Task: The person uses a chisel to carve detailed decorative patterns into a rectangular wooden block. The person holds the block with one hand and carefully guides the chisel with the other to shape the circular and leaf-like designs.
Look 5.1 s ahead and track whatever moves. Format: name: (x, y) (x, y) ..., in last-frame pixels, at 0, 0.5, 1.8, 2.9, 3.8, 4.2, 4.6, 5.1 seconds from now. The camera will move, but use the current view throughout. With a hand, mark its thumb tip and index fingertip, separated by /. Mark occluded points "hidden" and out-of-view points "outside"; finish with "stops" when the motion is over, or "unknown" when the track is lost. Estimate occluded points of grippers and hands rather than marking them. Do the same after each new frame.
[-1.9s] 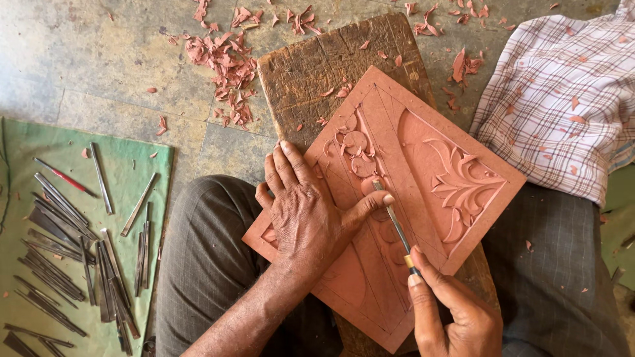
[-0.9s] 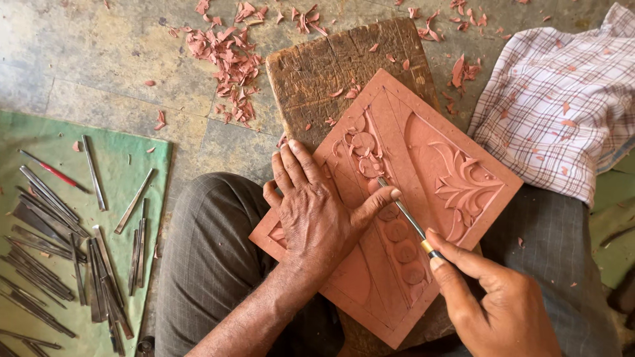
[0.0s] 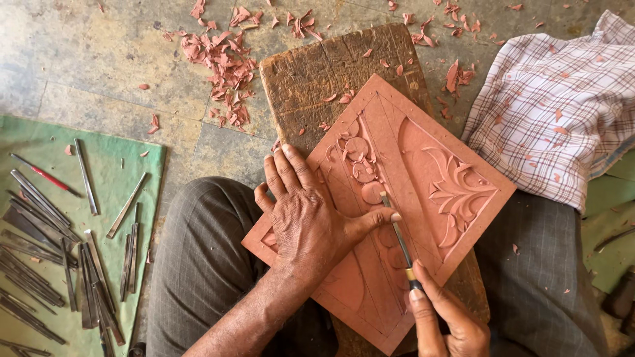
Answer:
chisel with black handle and brass ferrule: (411, 274) (417, 266) (444, 249) (412, 274) (417, 268) (420, 263) (419, 258) (415, 257)
left hand: (393, 221)/(282, 151) (393, 215)/(282, 151) (390, 208)/(281, 152) (394, 220)/(283, 148) (395, 215)/(286, 148) (393, 210)/(284, 148) (391, 207)/(287, 148) (390, 204)/(285, 148)
right hand: (415, 294)/(419, 268) (425, 288)/(425, 257) (465, 274)/(453, 245) (416, 293)/(420, 266) (424, 287)/(426, 260) (429, 284)/(426, 256) (426, 276)/(425, 245) (423, 278)/(423, 247)

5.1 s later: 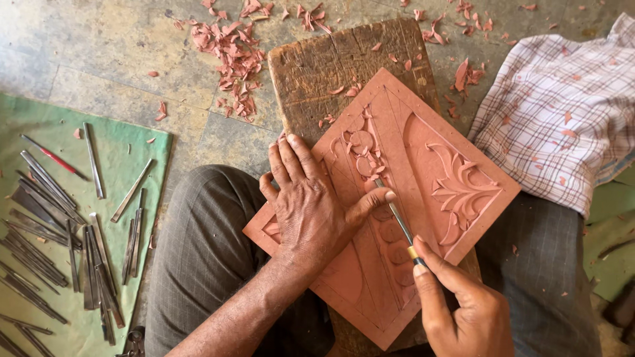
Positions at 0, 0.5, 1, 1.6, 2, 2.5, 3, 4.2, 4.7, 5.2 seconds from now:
chisel with black handle and brass ferrule: (414, 252) (414, 253) (408, 253) (430, 262) (399, 273) (400, 269) (398, 259) (400, 266) (398, 268) (395, 271)
left hand: (391, 199)/(289, 138) (388, 201)/(288, 139) (385, 202)/(286, 141) (368, 177)/(274, 114) (389, 217)/(282, 138) (391, 212)/(285, 137) (389, 204)/(284, 137) (385, 206)/(283, 138) stops
right hand: (421, 273)/(422, 242) (420, 275)/(420, 244) (406, 268)/(412, 238) (431, 294)/(446, 260) (401, 291)/(408, 263) (402, 285)/(411, 258) (402, 280)/(407, 252) (402, 284)/(406, 254) (400, 288)/(403, 255) (395, 288)/(401, 257)

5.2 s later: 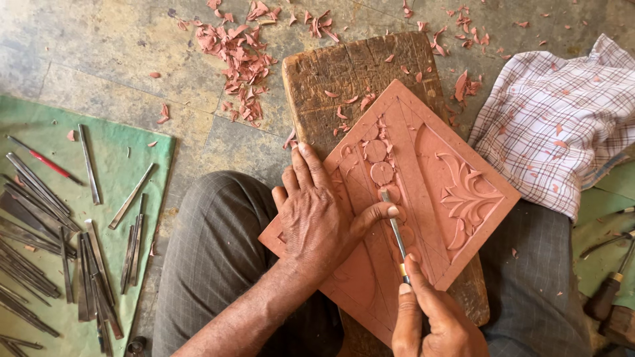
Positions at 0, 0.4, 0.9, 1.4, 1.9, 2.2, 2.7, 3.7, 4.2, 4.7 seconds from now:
left hand: (395, 214)/(297, 146) (398, 219)/(297, 145) (396, 225)/(300, 147) (395, 223)/(299, 148) (395, 225)/(300, 147) (394, 224)/(302, 146) (392, 222)/(302, 146) (396, 225)/(301, 146) (398, 219)/(300, 143) (400, 228)/(305, 142)
right hand: (405, 286)/(409, 257) (406, 283)/(414, 252) (401, 294)/(406, 264) (399, 292)/(407, 265) (396, 283)/(403, 255) (394, 289)/(402, 260) (389, 284)/(400, 260) (395, 287)/(403, 259) (397, 279)/(403, 251) (402, 286)/(410, 263)

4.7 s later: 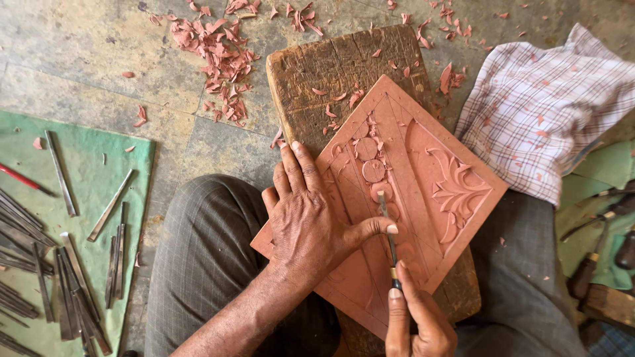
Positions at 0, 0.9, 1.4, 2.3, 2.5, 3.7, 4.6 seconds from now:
chisel with black handle and brass ferrule: (395, 273) (390, 259) (390, 269) (392, 262) (392, 264) (389, 265) (403, 260)
left hand: (392, 232)/(293, 148) (390, 214)/(293, 145) (392, 216)/(294, 141) (391, 214)/(294, 142) (391, 214)/(294, 141) (390, 219)/(293, 141) (393, 212)/(290, 142)
right hand: (395, 289)/(402, 265) (391, 278)/(398, 253) (387, 287)/(397, 258) (393, 278)/(399, 252) (392, 280)/(400, 253) (391, 284)/(398, 258) (408, 276)/(411, 251)

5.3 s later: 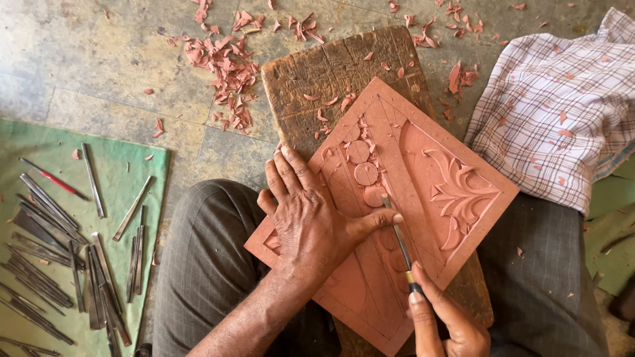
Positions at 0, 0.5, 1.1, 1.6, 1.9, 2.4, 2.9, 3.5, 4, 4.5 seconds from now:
chisel with black handle and brass ferrule: (411, 277) (414, 282) (412, 270) (417, 266) (428, 269) (440, 260) (449, 252) (451, 237) (453, 264) (458, 257)
left hand: (394, 222)/(283, 153) (396, 223)/(284, 152) (395, 217)/(284, 152) (393, 212)/(283, 150) (396, 217)/(283, 154) (394, 212)/(284, 154) (394, 210)/(285, 154) (392, 208)/(285, 151) (376, 195)/(270, 145) (399, 212)/(285, 156)
right hand: (415, 296)/(419, 268) (419, 304)/(423, 275) (419, 297)/(421, 268) (428, 295)/(424, 263) (438, 293)/(432, 260) (456, 284)/(447, 254) (474, 277)/(459, 251) (477, 265)/(463, 234) (474, 291)/(464, 260) (484, 278)/(466, 253)

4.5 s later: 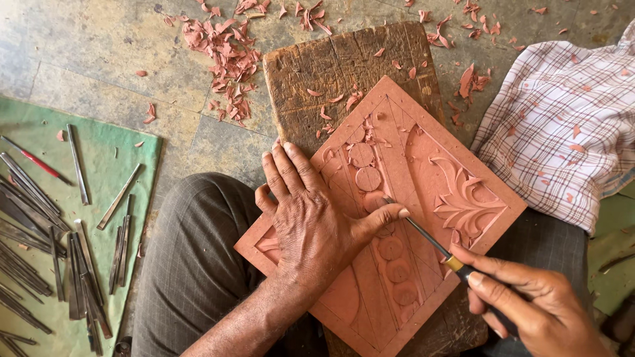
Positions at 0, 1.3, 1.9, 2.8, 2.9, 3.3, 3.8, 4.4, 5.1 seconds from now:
chisel with black handle and brass ferrule: (454, 264) (460, 244) (470, 239) (442, 277) (438, 277) (439, 278) (442, 275) (444, 272) (448, 272)
left hand: (400, 217)/(284, 150) (392, 207)/(285, 150) (395, 210)/(285, 151) (398, 294)/(406, 242) (398, 291)/(404, 239) (398, 287)/(402, 238) (395, 282)/(402, 237) stops
right hand: (480, 287)/(463, 261) (490, 260)/(469, 240) (500, 252)/(477, 232) (458, 305)/(448, 269) (458, 309)/(449, 277) (454, 307)/(447, 274) (464, 307)/(455, 273) (466, 303)/(455, 268) (468, 303)/(455, 269)

